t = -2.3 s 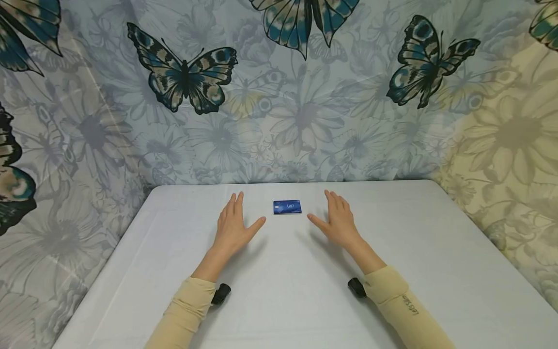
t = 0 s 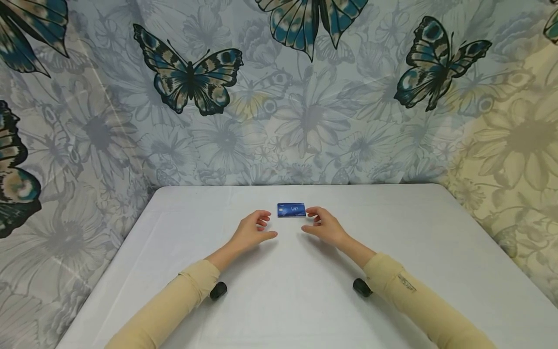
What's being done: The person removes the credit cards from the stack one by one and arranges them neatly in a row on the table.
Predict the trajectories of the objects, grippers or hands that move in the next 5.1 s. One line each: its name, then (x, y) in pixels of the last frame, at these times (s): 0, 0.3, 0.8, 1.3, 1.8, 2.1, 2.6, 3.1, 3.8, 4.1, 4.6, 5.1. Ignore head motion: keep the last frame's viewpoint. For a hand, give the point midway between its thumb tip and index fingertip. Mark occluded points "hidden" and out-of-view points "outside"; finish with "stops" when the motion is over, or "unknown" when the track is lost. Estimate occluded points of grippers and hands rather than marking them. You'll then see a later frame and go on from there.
blue credit card: (291, 209) (291, 209) (291, 209) (291, 209) (292, 210) (292, 209) (292, 208) (290, 207) (280, 217) (273, 222) (254, 234) (234, 240)
left hand: (281, 224) (282, 219) (285, 211) (287, 210) (289, 211) (289, 210) (289, 209) (288, 208) (277, 218) (269, 223) (251, 235) (229, 240)
right hand: (313, 219) (312, 216) (313, 211) (312, 209) (309, 210) (309, 210) (308, 209) (309, 209) (301, 217) (294, 222) (277, 234) (255, 240)

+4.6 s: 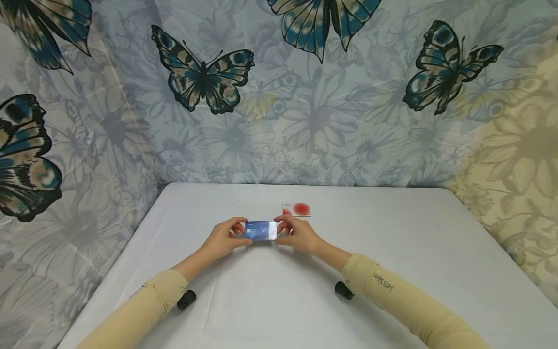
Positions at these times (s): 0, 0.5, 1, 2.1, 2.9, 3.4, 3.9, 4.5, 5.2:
blue credit card: (261, 231) (240, 235) (223, 237) (211, 239) stops
left hand: (257, 232) (235, 236) (218, 238) (206, 239) (206, 239) (208, 238) (234, 241) (257, 242) (279, 245)
right hand: (282, 232) (261, 237) (243, 239) (230, 241) (231, 241) (234, 240) (246, 243) (267, 243) (297, 243)

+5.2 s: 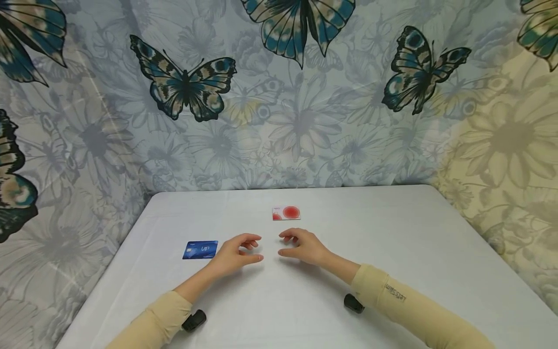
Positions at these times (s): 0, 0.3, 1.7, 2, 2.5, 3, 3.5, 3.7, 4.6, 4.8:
left hand: (269, 249) (278, 248) (286, 234) (285, 228) (282, 221) (283, 215) stops
right hand: (286, 246) (297, 247) (307, 236) (307, 230) (307, 221) (306, 214) stops

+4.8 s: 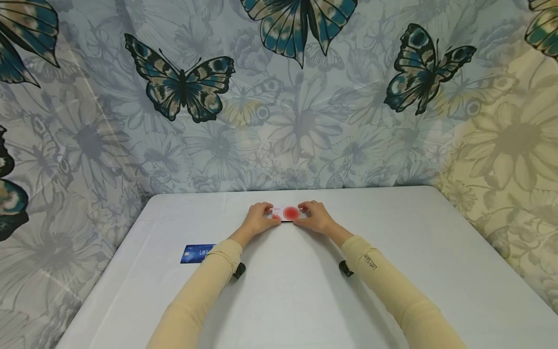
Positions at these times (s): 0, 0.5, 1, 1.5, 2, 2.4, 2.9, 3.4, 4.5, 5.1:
white card with red circles: (287, 213) (287, 214) (286, 216) (285, 222) (276, 235) (270, 241) (259, 248) (248, 253) (230, 253) (230, 254)
left hand: (284, 215) (284, 214) (284, 216) (281, 222) (273, 234) (267, 241) (257, 248) (244, 253) (227, 254) (227, 254)
right hand: (304, 215) (305, 214) (306, 216) (306, 222) (299, 234) (293, 240) (283, 247) (270, 251) (253, 254) (253, 253)

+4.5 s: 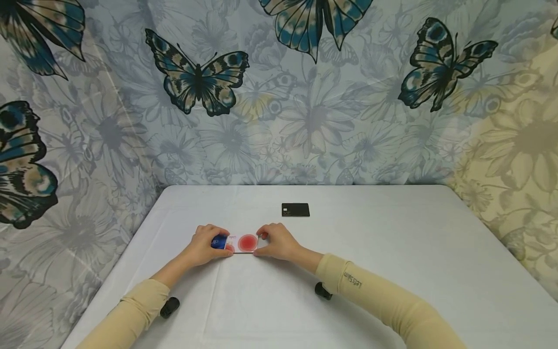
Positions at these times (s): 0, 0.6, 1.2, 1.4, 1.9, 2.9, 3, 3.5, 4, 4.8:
left hand: (237, 245) (237, 245) (237, 245) (237, 245) (249, 246) (282, 252) (285, 252) (291, 252) (296, 241) (292, 223)
right hand: (263, 246) (262, 246) (263, 246) (263, 246) (272, 246) (302, 251) (305, 251) (313, 251) (316, 242) (316, 225)

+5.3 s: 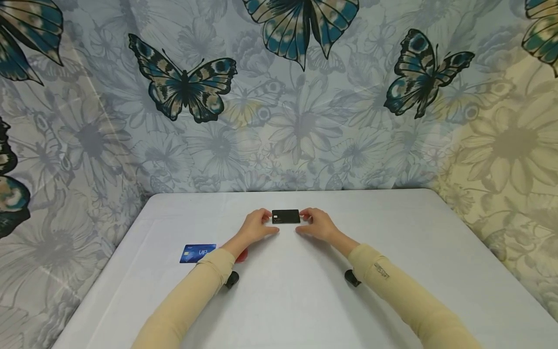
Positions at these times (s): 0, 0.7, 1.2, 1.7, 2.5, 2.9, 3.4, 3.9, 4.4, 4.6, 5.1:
black credit card: (286, 216) (286, 216) (286, 216) (286, 216) (287, 213) (286, 213) (287, 214) (287, 220) (285, 228) (283, 231) (278, 240)
left hand: (282, 223) (283, 218) (285, 218) (284, 217) (285, 215) (284, 214) (284, 215) (283, 221) (280, 228) (279, 231) (274, 240)
right hand: (306, 223) (306, 217) (305, 216) (304, 216) (304, 214) (305, 214) (306, 215) (306, 220) (306, 228) (304, 231) (300, 240)

